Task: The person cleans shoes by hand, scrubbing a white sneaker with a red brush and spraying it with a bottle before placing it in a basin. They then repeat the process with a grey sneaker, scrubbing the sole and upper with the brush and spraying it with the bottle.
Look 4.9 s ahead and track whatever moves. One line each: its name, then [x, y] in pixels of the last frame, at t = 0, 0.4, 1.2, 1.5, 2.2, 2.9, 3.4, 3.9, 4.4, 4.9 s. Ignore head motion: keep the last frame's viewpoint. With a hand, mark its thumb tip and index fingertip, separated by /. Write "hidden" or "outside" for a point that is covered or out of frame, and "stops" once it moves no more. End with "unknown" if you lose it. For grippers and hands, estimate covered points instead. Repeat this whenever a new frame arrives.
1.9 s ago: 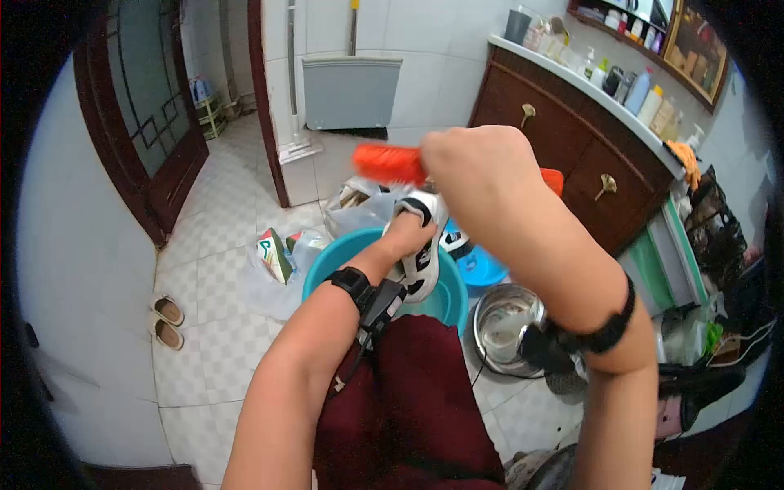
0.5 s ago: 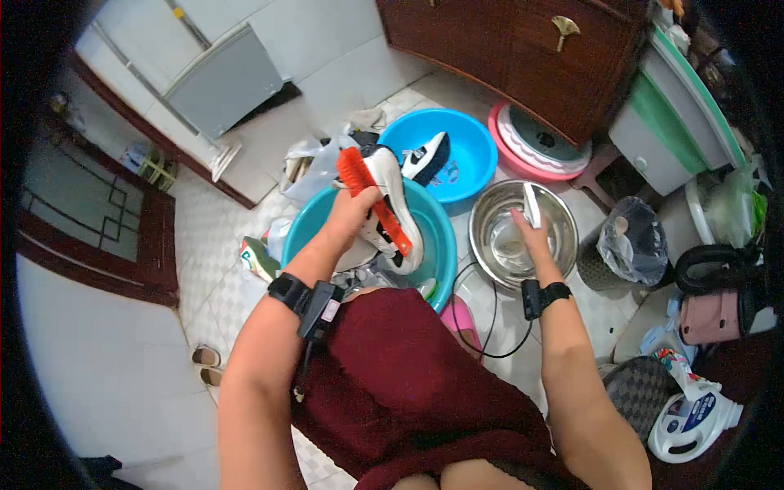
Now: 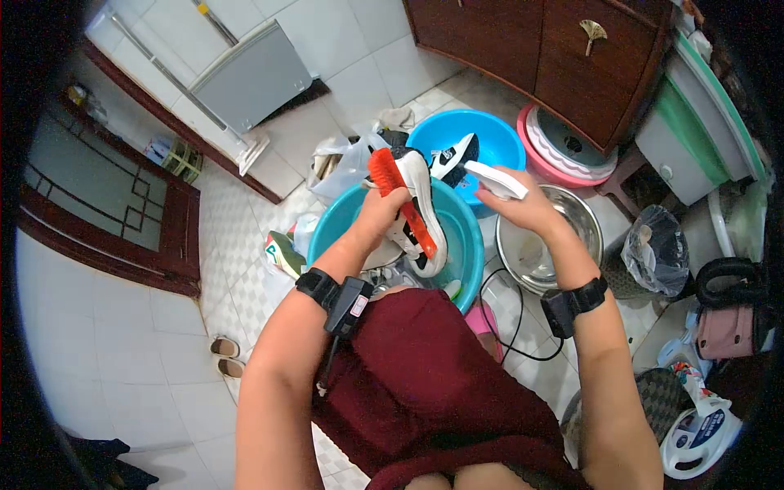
white and black sneaker: [418, 211] [417, 212] [418, 209] [413, 206] [395, 220] [388, 202] [378, 204] [372, 207] [358, 207] [343, 177]
red scrub brush: [401, 200] [399, 203] [399, 197] [396, 195] [394, 161] [380, 164] [361, 158] [334, 131] [324, 125] [322, 143]
small white brush: [496, 180] [457, 175] [563, 204] stops
left hand: [407, 193]/[410, 190] [407, 195]/[412, 192] [404, 189]/[406, 188] [399, 186]/[404, 184] [369, 163]/[385, 172] [344, 155]/[372, 158] [339, 151]/[367, 155] [336, 145]/[353, 148] [338, 148]/[346, 142] [385, 177]/[374, 169]
right hand: [480, 195]/[480, 183] [441, 191]/[442, 175] [546, 202]/[554, 197] [522, 231]/[532, 236] [410, 194]/[419, 186] [398, 184]/[390, 153] [380, 178]/[369, 145] [359, 152]/[347, 119] [347, 142]/[335, 110] [347, 148]/[331, 127]

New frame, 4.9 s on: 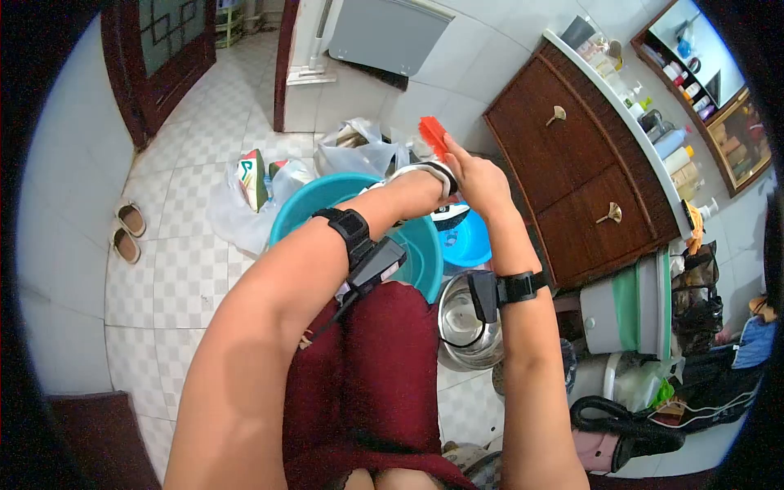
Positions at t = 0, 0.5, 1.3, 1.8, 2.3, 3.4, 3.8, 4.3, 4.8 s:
white and black sneaker: [423, 174] [420, 156] [431, 190] [422, 186] [423, 184] [400, 134] [418, 151] [431, 160] [409, 159]
red scrub brush: [436, 141] [458, 182] [456, 152] [447, 150] [445, 165] [419, 148] [470, 203] [484, 179] [476, 169]
left hand: [458, 202]/[445, 188] [447, 164]/[433, 162] [436, 121]/[446, 139] [418, 119]/[434, 137] [414, 113]/[433, 130] [377, 97]/[415, 105] [377, 91]/[414, 99] [437, 152]/[447, 160] [449, 177]/[438, 176]
right hand: [452, 162]/[450, 138] [461, 206]/[469, 179] [455, 181]/[469, 153] [444, 178]/[459, 149] [443, 197]/[456, 167] [422, 177]/[433, 147] [469, 193]/[464, 186] [472, 187]/[474, 169] [474, 187]/[488, 170]

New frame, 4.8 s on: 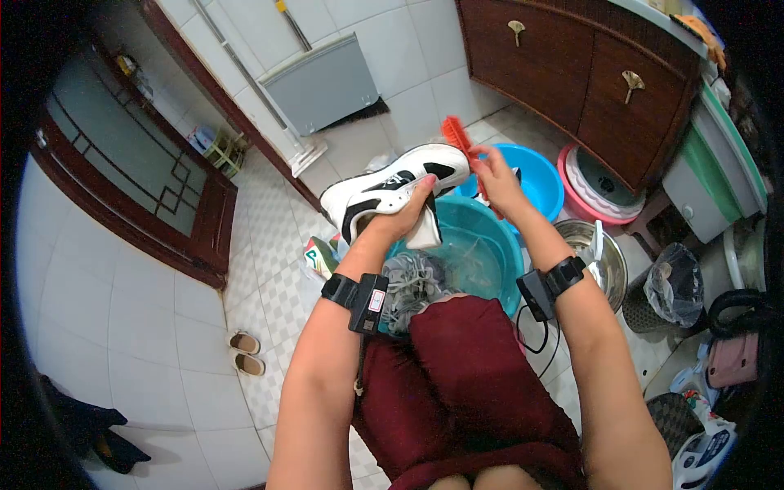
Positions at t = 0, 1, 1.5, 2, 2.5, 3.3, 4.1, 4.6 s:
red scrub brush: [464, 147] [472, 175] [481, 175] [484, 178] [463, 169] [468, 170] [442, 165] [446, 160]
left hand: [435, 178]/[434, 179] [441, 194]/[445, 194] [442, 190]/[444, 187] [445, 195]/[447, 193] [445, 202]/[444, 202] [452, 208]/[452, 204] [450, 198]/[447, 194] [449, 197]/[447, 193]
right hand: [473, 165]/[477, 138] [489, 190]/[480, 167] [492, 188]/[481, 165] [499, 196]/[487, 171] [481, 186]/[467, 163] [486, 189]/[470, 163] [462, 181]/[449, 157] [468, 177]/[454, 153]

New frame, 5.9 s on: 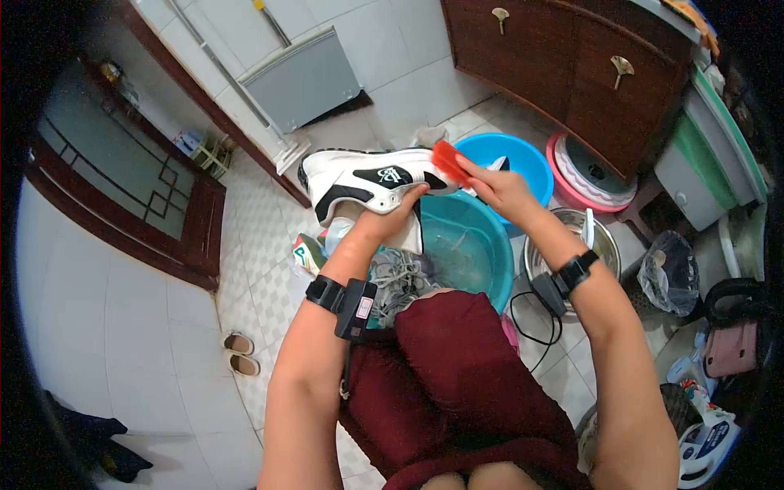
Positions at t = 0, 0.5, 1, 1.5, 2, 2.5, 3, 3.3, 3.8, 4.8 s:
white and black sneaker: [374, 179] [370, 177] [392, 168] [394, 178] [393, 174] [383, 165] [387, 173] [372, 172] [367, 167] [391, 162]
red scrub brush: [453, 165] [451, 164] [428, 150] [402, 132] [398, 118] [421, 185] [392, 98] [400, 161] [412, 200] [440, 173]
left hand: [426, 189]/[425, 186] [411, 169]/[417, 170] [374, 147]/[400, 148] [356, 151]/[399, 151] [357, 150]/[398, 147] [337, 149]/[376, 137] [349, 150]/[389, 139] [334, 157]/[362, 146] [322, 160]/[346, 147] [329, 145]/[384, 132]
right hand: [470, 184]/[458, 159] [466, 181]/[460, 154] [440, 176]/[438, 147] [416, 155]/[409, 126] [409, 139]/[404, 114] [429, 188]/[427, 169] [403, 120]/[404, 88] [417, 183]/[409, 152] [430, 224]/[423, 196] [413, 167]/[417, 149]

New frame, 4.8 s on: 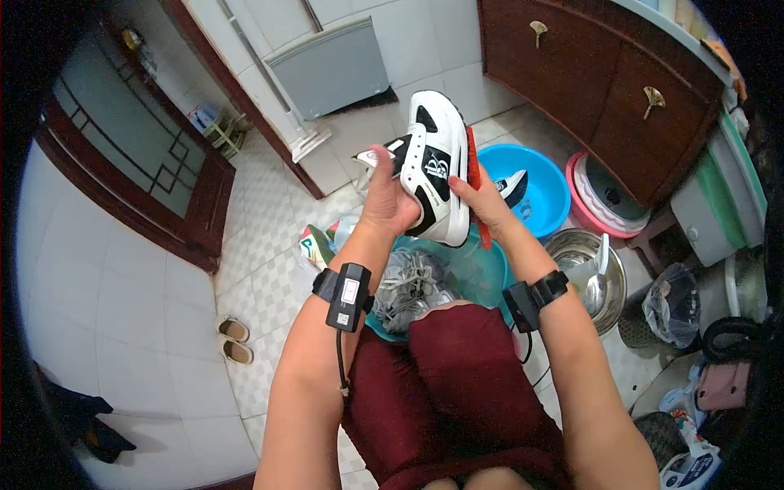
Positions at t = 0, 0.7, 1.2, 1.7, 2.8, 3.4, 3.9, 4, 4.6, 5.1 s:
white and black sneaker: [432, 167] [426, 159] [426, 175] [440, 173] [414, 151] [400, 160] [401, 159] [400, 161] [392, 159] [384, 170]
red scrub brush: [477, 184] [414, 178] [411, 148] [436, 114] [458, 205] [485, 178] [451, 156] [461, 139] [466, 143] [425, 161]
left hand: [369, 140]/[428, 134] [368, 152]/[411, 143] [371, 151]/[418, 140] [418, 149]/[436, 139] [407, 156]/[410, 143] [423, 153]/[431, 149] [428, 156]/[438, 156] [432, 157]/[442, 157] [420, 154]/[430, 153] [400, 143]/[430, 147]
right hand: [452, 175]/[454, 155] [427, 198]/[424, 161] [419, 170]/[422, 136] [443, 132]/[449, 106] [466, 225]/[470, 190] [468, 169]/[468, 156] [460, 181]/[462, 146] [463, 169]/[468, 133] [468, 164]/[474, 133] [438, 184]/[435, 152]

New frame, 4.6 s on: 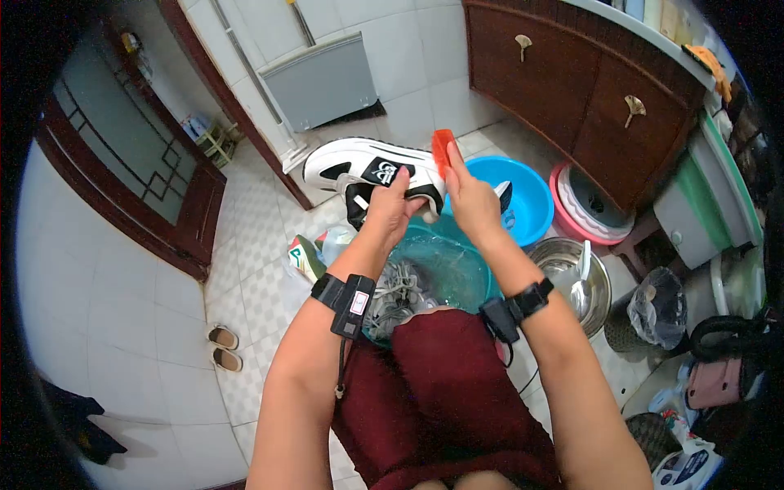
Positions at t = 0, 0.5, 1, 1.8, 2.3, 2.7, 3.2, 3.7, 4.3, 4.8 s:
white and black sneaker: [374, 170] [366, 181] [368, 173] [380, 164] [375, 179] [372, 176] [357, 191] [376, 155] [426, 208] [437, 189]
red scrub brush: [443, 154] [404, 172] [419, 151] [420, 154] [396, 199] [393, 187] [411, 168] [438, 175] [495, 253] [462, 257]
left hand: [400, 165]/[410, 165] [381, 156]/[410, 159] [391, 162]/[415, 177] [421, 173]/[427, 188] [363, 160]/[392, 162] [350, 162]/[382, 149] [383, 154]/[402, 153] [393, 161]/[392, 135] [437, 229]/[443, 228] [381, 161]/[382, 163]
right hand: [446, 175]/[451, 145] [416, 194]/[414, 164] [425, 168]/[426, 140] [426, 157]/[424, 135] [405, 224]/[401, 187] [402, 206]/[398, 171] [418, 185]/[419, 152] [441, 183]/[451, 165] [464, 192]/[439, 214] [462, 189]/[435, 184]

